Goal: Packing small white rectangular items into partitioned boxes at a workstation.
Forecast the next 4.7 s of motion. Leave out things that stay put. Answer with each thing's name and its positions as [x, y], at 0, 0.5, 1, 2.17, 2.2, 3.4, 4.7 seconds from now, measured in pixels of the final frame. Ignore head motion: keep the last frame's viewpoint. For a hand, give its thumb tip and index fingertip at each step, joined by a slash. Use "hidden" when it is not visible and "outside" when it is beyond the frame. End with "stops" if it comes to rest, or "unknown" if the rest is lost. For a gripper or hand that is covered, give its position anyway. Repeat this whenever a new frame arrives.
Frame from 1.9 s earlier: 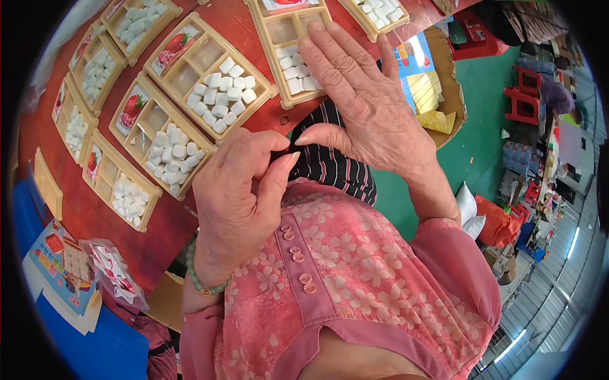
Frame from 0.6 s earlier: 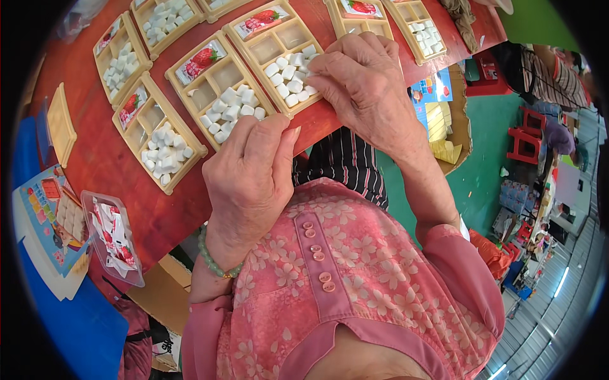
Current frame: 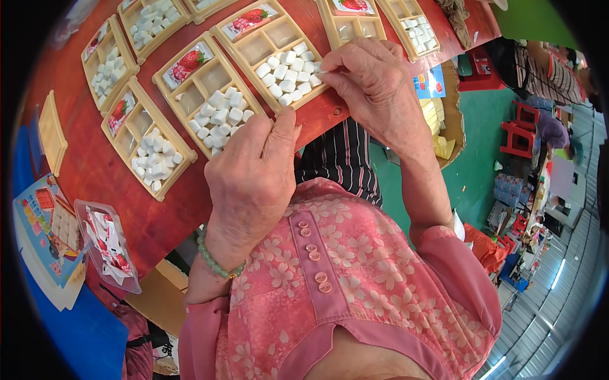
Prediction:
left hand: [291, 135]/[291, 111] [291, 138]/[294, 115] [292, 140]/[290, 121] [288, 139]/[290, 113] [288, 139]/[290, 113] [294, 139]/[294, 114] [281, 111]/[279, 73]
right hand: [328, 76]/[326, 68] [329, 82]/[326, 72] [300, 64]/[296, 55] [305, 88]/[310, 78] [306, 87]/[310, 78] [324, 105]/[307, 91] [303, 149]/[306, 55]

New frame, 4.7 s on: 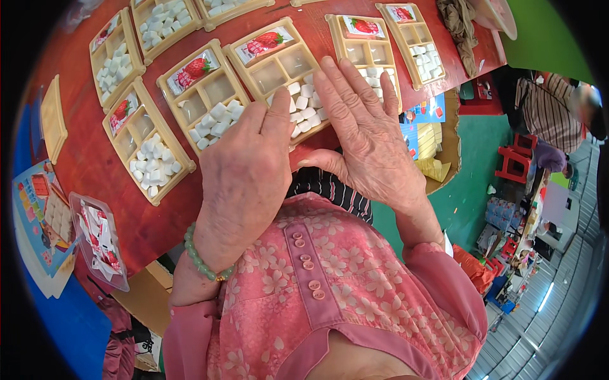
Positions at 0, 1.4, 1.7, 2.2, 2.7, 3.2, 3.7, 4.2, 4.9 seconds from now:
beige partitioned tray of marshmallows: [207, 98] [207, 98] [207, 98] [207, 98] [207, 98] [207, 98] [207, 98] [207, 98] [206, 114]
small white marshmallow: hidden [241, 187] [268, 211] [286, 205] [281, 209] hidden hidden hidden hidden
small white marshmallow: hidden [246, 165] [273, 193] [296, 182] [291, 185] [286, 188] [288, 186] [288, 185] hidden
left hand: [283, 130]/[284, 92] [213, 132]/[270, 116] [248, 164]/[303, 156] [270, 144]/[329, 149] [262, 140]/[331, 149] [305, 177]/[323, 146] [303, 174]/[323, 140] [305, 172]/[325, 140] [216, 176]/[199, 164]
right hand: [301, 169]/[313, 76] [286, 181]/[290, 89] [329, 183]/[331, 130] [311, 214]/[296, 192] [302, 217]/[283, 204] [316, 102]/[309, 90] [318, 100]/[312, 93] [320, 100]/[308, 94] [265, 164]/[236, 111]

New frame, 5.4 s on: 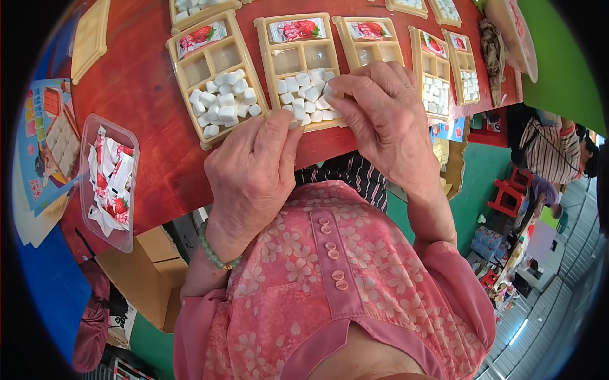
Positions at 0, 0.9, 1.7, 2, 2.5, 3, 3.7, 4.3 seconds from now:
left hand: [293, 133]/[287, 116] [298, 131]/[294, 108] [304, 134]/[294, 91] [300, 133]/[293, 93] [296, 137]/[296, 99] [305, 133]/[293, 83] [300, 133]/[288, 82] [297, 133]/[287, 92]
right hand: [338, 104]/[336, 81] [325, 116]/[319, 98] [312, 141]/[316, 79] [306, 155]/[311, 83] [302, 136]/[300, 84] [313, 137]/[319, 73] [303, 154]/[314, 73] [318, 131]/[317, 88]

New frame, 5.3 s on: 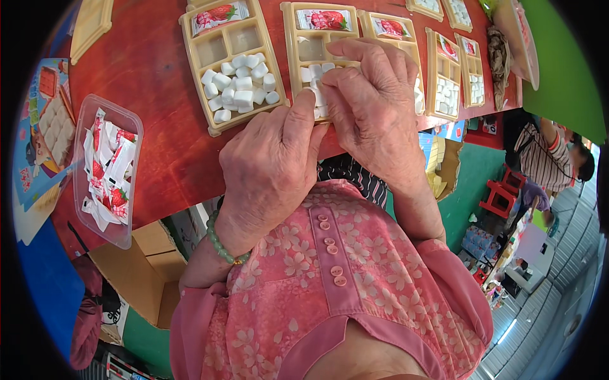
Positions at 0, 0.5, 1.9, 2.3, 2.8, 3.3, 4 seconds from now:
left hand: [313, 127]/[308, 94] [316, 126]/[305, 66] [316, 125]/[306, 80] [314, 123]/[307, 79] [316, 129]/[315, 90] [320, 125]/[319, 93] [323, 128]/[321, 96]
right hand: [331, 89]/[332, 78] [330, 106]/[331, 57] [375, 72]/[372, 61] [357, 78]/[352, 61] [369, 85]/[371, 79] [374, 93]/[362, 74] [368, 88]/[371, 80]

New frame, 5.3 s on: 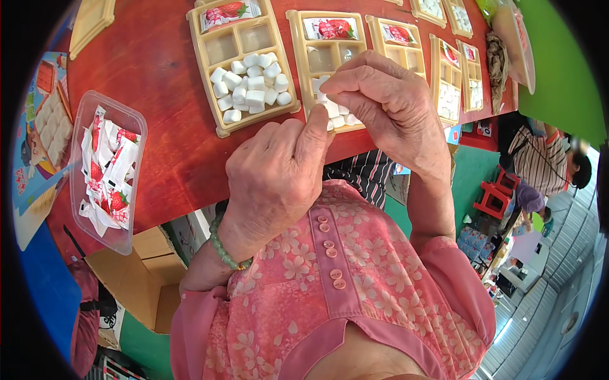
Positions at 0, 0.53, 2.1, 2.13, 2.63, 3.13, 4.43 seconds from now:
small white marshmallow: hidden hidden [243, 95] [243, 96] [248, 156] stops
small white marshmallow: hidden hidden hidden hidden [241, 102] [243, 101] [222, 153]
left hand: [323, 135]/[322, 102] [322, 136]/[328, 106] [250, 100]/[242, 81] [249, 101]/[242, 81] [249, 114]/[233, 88] [246, 116]/[240, 87] [232, 152]/[217, 131]
right hand: [336, 101]/[328, 87] [333, 99]/[327, 90] [278, 150]/[278, 72] [278, 151]/[279, 72] [279, 168]/[270, 76] [276, 168]/[262, 91] [257, 178]/[243, 78]

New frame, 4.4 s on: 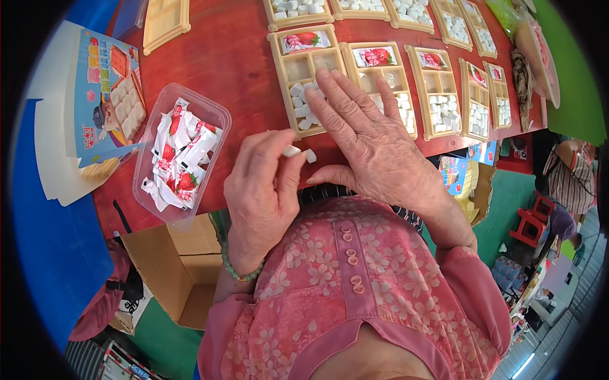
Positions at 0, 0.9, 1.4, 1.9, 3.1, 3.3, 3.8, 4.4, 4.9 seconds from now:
small white marshmallow: [310, 156] [308, 162] [289, 157] [294, 153] [342, 156] [338, 100] hidden hidden hidden
small white marshmallow: [290, 151] [298, 166] [275, 163] [278, 160] hidden hidden hidden hidden hidden
left hand: [298, 152]/[289, 133] [308, 168]/[306, 158] [292, 160]/[284, 153] [298, 159]/[289, 148] [331, 163]/[332, 139] [310, 146]/[306, 122] [311, 145]/[304, 134] stops
right hand: [316, 178]/[311, 93] [314, 191]/[300, 108] [297, 180]/[300, 92] [343, 161]/[359, 66] [347, 155]/[342, 146] [350, 109]/[348, 98] [343, 99]/[344, 88] [342, 91]/[345, 88] [339, 100]/[336, 93]

